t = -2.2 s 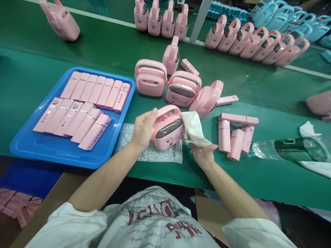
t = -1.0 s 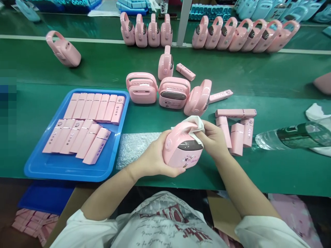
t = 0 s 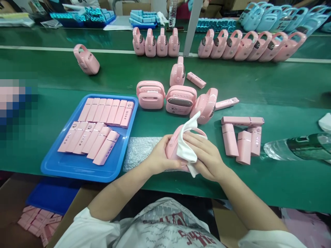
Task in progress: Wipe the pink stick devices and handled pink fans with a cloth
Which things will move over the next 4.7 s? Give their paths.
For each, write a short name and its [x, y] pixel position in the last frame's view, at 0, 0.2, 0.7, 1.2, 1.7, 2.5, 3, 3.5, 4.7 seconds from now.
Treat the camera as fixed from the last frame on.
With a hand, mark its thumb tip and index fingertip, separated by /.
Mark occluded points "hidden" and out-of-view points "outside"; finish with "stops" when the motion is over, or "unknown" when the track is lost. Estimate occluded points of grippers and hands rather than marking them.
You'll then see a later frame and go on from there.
white wiping cloth: [187, 143] [199, 140] [190, 132] [187, 145] [209, 138] [205, 128] [200, 132] [209, 150] hidden
pink fan with handle: [178, 146] [182, 145] [174, 133] [174, 128] [184, 137] [185, 141] [177, 139] [144, 86] [133, 72]
left hand: [186, 161]/[179, 138] [180, 145]/[182, 137] [161, 125]/[177, 129] [159, 128]/[171, 127] [171, 149]/[179, 131] [189, 169]/[183, 136] [183, 159]/[174, 128] [158, 113]/[131, 72] [130, 71]/[125, 69]
right hand: [192, 155]/[184, 139] [205, 151]/[198, 137] [180, 155]/[173, 145] [179, 154]/[168, 149] [213, 143]/[190, 127] [208, 136]/[194, 128] [199, 149]/[197, 130] [204, 133]/[203, 129] unknown

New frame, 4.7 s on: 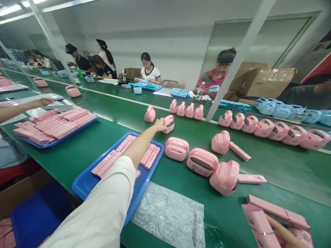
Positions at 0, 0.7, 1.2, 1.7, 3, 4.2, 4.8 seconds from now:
white wiping cloth: hidden [194, 140] [192, 131] [222, 168] [197, 194] [222, 206] [214, 216]
pink fan with handle: [168, 124] [194, 149] stops
pink fan with handle: [150, 114] [153, 113] [154, 117] [192, 209] [188, 210] [205, 223] [206, 231]
pink stick device: hidden [186, 126] [202, 158] stops
left hand: [166, 124]/[163, 121] [155, 113]/[152, 111] [150, 111]/[156, 111] [191, 184]/[188, 191] [189, 186]/[195, 177] [189, 195]/[192, 173] [208, 234]/[215, 204]

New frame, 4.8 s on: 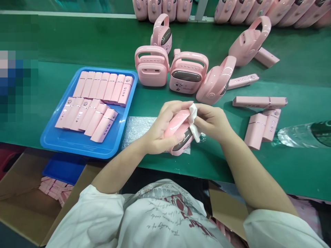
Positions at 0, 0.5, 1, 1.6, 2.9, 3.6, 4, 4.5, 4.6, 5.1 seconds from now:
white wiping cloth: [194, 122] [182, 118] [191, 112] [171, 116] [197, 95] [207, 110] [199, 123] [185, 125] [184, 122] [182, 125]
pink fan with handle: [178, 132] [174, 141] [176, 132] [165, 125] [174, 111] [176, 122] [176, 111] [10, 91] outside outside
left hand: [185, 136]/[195, 107] [177, 128]/[188, 97] [184, 126]/[180, 99] [165, 111]/[171, 101] [150, 101]/[162, 96] [171, 102]/[178, 96] [156, 99]/[157, 93] outside outside outside
right hand: [187, 117]/[182, 113] [179, 127]/[173, 127] [193, 120]/[184, 109] [169, 141]/[164, 122] [196, 119]/[194, 98] [189, 138]/[201, 110] [191, 115]/[191, 112] [183, 121]/[184, 119] [183, 120]/[184, 118] [180, 117]/[180, 117]

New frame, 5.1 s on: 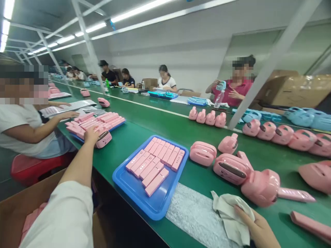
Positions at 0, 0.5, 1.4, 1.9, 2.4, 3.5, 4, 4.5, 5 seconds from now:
white wiping cloth: [232, 216] [232, 211] [264, 213] [248, 210] [246, 203] hidden [268, 227] [272, 230] [268, 229]
pink fan with handle: [203, 154] [203, 154] [226, 196] [228, 210] [226, 203] [239, 223] [239, 231] [239, 233] [238, 227]
left hand: [101, 129]/[97, 127] [139, 124]/[138, 119] [231, 178]/[235, 176] [236, 198]/[243, 202] [228, 186]/[235, 187] [245, 198]/[244, 192] [253, 212]/[250, 201] [254, 219]/[254, 212] [245, 196]/[240, 183]
right hand: [231, 204]/[226, 203] [238, 200]/[228, 201] [282, 206]/[261, 200] [251, 235]/[230, 216] [246, 224]/[235, 201] unknown

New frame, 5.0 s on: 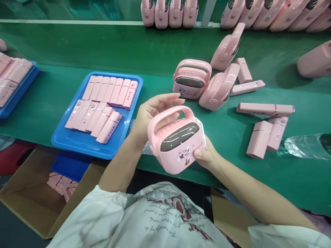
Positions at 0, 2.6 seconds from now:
white wiping cloth: [201, 133] [185, 144]
pink fan with handle: [177, 141] [177, 117]
left hand: [180, 112]/[179, 98] [171, 98]/[180, 93]
right hand: [192, 153]/[179, 128] [197, 139]/[172, 129]

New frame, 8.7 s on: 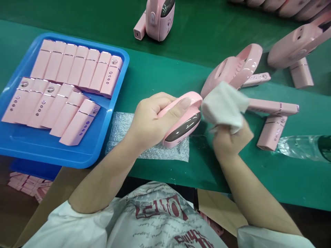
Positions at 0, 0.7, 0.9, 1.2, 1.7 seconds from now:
white wiping cloth: [224, 107] [215, 116] [217, 113] [219, 113] [226, 116]
pink fan with handle: [180, 121] [181, 120] [188, 121] [189, 121] [181, 120]
left hand: [194, 97]/[176, 127] [190, 92]/[181, 120] [205, 122]/[196, 129] [200, 132]/[201, 120] [189, 105]/[191, 99]
right hand: [214, 120]/[206, 116] [207, 121]/[199, 121] [207, 117]/[201, 123] [210, 116]/[205, 121] [222, 119]/[211, 123]

